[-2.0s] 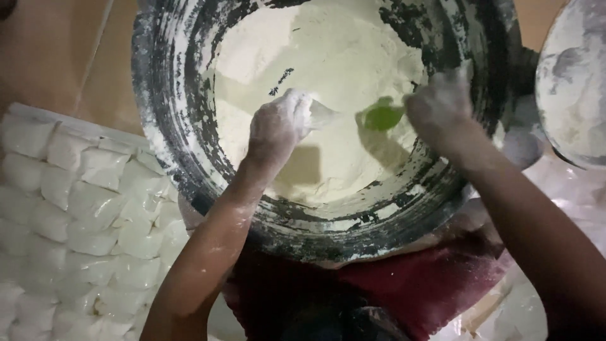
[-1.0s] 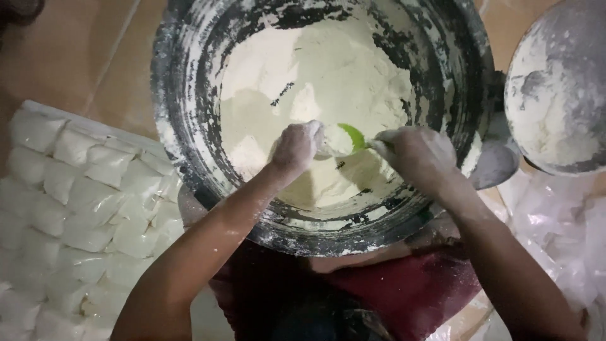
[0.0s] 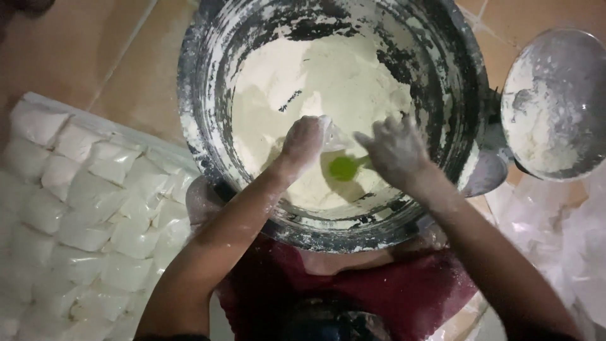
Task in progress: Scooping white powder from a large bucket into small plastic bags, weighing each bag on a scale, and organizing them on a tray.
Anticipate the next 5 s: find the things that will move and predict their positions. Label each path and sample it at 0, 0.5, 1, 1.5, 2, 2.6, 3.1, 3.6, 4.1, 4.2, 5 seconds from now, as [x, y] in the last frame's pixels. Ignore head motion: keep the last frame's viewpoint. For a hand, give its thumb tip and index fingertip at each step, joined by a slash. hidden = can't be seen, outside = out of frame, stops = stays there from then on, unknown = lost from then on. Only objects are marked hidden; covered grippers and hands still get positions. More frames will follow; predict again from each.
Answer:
green plastic scoop: [350, 166] [363, 162] [363, 162] [363, 162] [363, 162] [337, 166] [340, 164] [380, 137] outside outside [419, 129]
small clear plastic bag: [333, 138] [353, 152] [573, 87] [541, 103] [549, 116] [527, 113] [527, 113] [527, 113] [576, 102] [574, 101] [590, 100]
left hand: [326, 124]/[326, 136] [364, 123]/[358, 126] outside [590, 64]/[579, 77] [573, 62]/[544, 64] [282, 99]/[280, 86] [303, 94]/[304, 82] [331, 75]/[333, 64] outside outside outside
right hand: [370, 153]/[373, 145] [401, 149]/[401, 156] outside outside outside [346, 155]/[352, 151] [364, 160]/[367, 160] [411, 155]/[422, 152] outside outside [487, 150]/[491, 147]

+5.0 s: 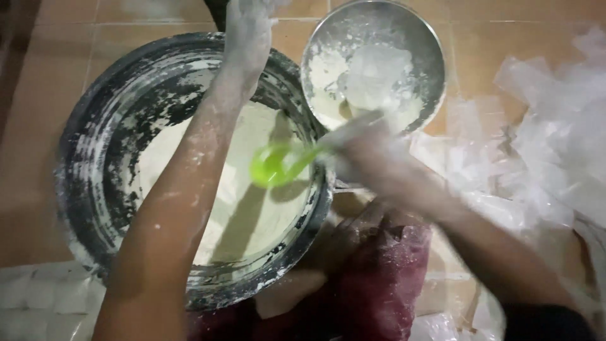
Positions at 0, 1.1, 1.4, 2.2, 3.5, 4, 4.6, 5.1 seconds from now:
green plastic scoop: [287, 162] [252, 221] stops
small clear plastic bag: [377, 78] [339, 76] [229, 113] [109, 335] [162, 323] hidden hidden hidden
small clear plastic bag: hidden hidden hidden hidden hidden hidden [435, 298] [445, 285]
left hand: outside [318, 42]/[324, 58] [173, 103]/[185, 86] [145, 330]/[143, 304] [178, 336]/[170, 330] [191, 311]/[202, 299] [438, 269]/[437, 254] [441, 268]/[442, 249]
right hand: [330, 158]/[340, 149] [368, 68]/[381, 69] [258, 94]/[271, 87] outside outside [366, 288]/[363, 283] [434, 314]/[444, 290] [465, 283]/[473, 281]

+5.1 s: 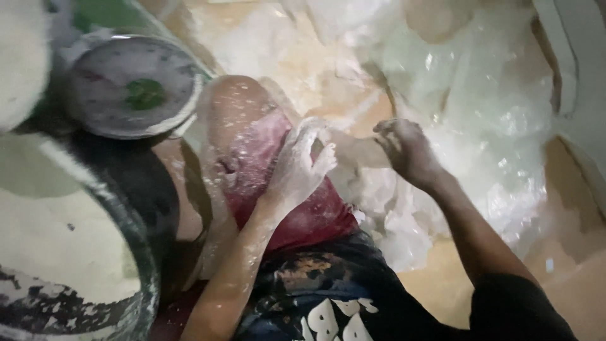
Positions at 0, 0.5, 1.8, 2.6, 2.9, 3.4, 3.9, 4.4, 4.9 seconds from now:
green plastic scoop: [123, 216] [123, 216] [123, 216] [154, 235] [147, 225] [92, 105] [109, 159] [127, 216] [138, 188]
small clear plastic bag: [358, 152] [339, 163] outside outside outside outside outside outside [84, 268]
left hand: [332, 149]/[327, 126] [284, 162]/[285, 132] outside outside outside outside outside outside [50, 268]/[60, 259]
right hand: [376, 138]/[382, 132] [398, 149]/[405, 142] [49, 338]/[77, 316] [157, 230]/[148, 218] [123, 224]/[144, 204] [116, 108]/[126, 95] [78, 195]/[79, 194] [119, 204]/[120, 199] [143, 193]/[158, 180]

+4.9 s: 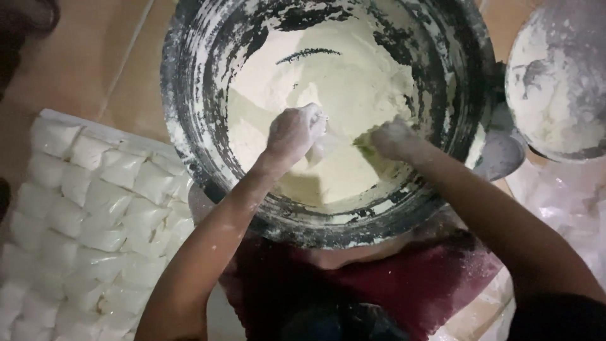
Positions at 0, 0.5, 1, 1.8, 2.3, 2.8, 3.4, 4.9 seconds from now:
green plastic scoop: [365, 142] [392, 151] [361, 142] [371, 138] [341, 151] [376, 152] hidden [353, 149]
small clear plastic bag: [324, 142] [331, 142] [338, 139] [337, 133] [317, 124] [323, 135] hidden [328, 143]
left hand: [324, 122]/[320, 123] [331, 131]/[326, 131] [339, 134]/[342, 133] [339, 123]/[340, 136] [304, 126]/[304, 135] [320, 134]/[320, 133] [339, 147]/[334, 150] [316, 130]/[320, 139]
right hand: [369, 149]/[381, 153] [423, 162]/[412, 156] [379, 149]/[380, 151] [393, 125]/[395, 134] [345, 154]/[345, 156] [400, 162]/[400, 157] [354, 145]/[356, 148] [349, 152]/[353, 158]

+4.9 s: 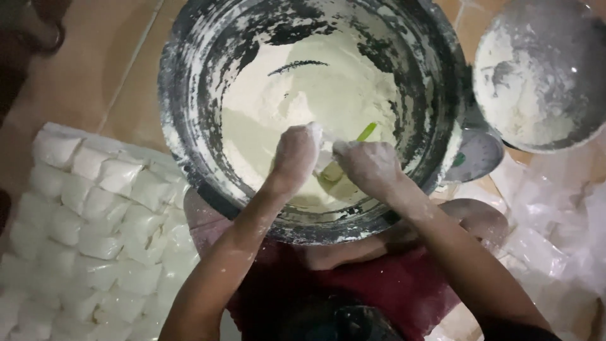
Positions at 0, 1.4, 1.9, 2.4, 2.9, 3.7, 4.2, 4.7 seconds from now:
green plastic scoop: [347, 154] [347, 154] [347, 154] [343, 171] [340, 168] outside outside [374, 135]
small clear plastic bag: [325, 152] [526, 93] [530, 104] [530, 104] [530, 104] [548, 100] [561, 92] [587, 90]
left hand: [313, 138]/[317, 146] [581, 43]/[558, 54] [357, 86]/[355, 72] [285, 129]/[285, 112] [292, 124]/[293, 107] [605, 10]/outside outside outside
right hand: [346, 158]/[350, 164] outside [423, 140]/[428, 137] [355, 147]/[356, 145] [365, 164]/[368, 156] outside outside [433, 140]/[441, 144]

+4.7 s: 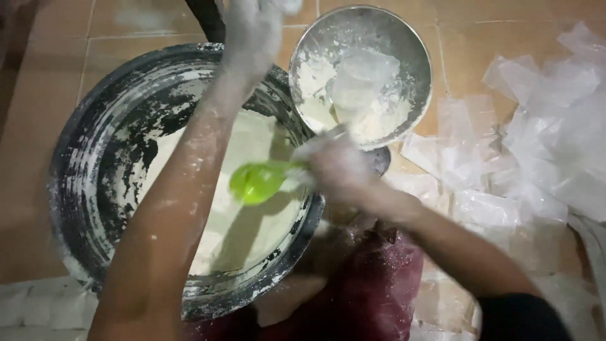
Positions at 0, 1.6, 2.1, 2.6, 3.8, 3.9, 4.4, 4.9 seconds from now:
green plastic scoop: [271, 177] [284, 198] [284, 198] [284, 198] [284, 198] [284, 198] hidden hidden
small clear plastic bag: [360, 83] [220, 137] [153, 200] outside hidden hidden hidden hidden
left hand: outside/[293, 7] [213, 177]/[217, 158] [145, 239]/[143, 217] outside outside outside/[175, 335] [371, 301]/[375, 293] [329, 287]/[323, 263]
right hand: [293, 168]/[306, 165] [223, 125]/[234, 116] [154, 329]/[122, 328] outside outside outside/[276, 340] [446, 275]/[450, 277] [357, 256]/[358, 237]

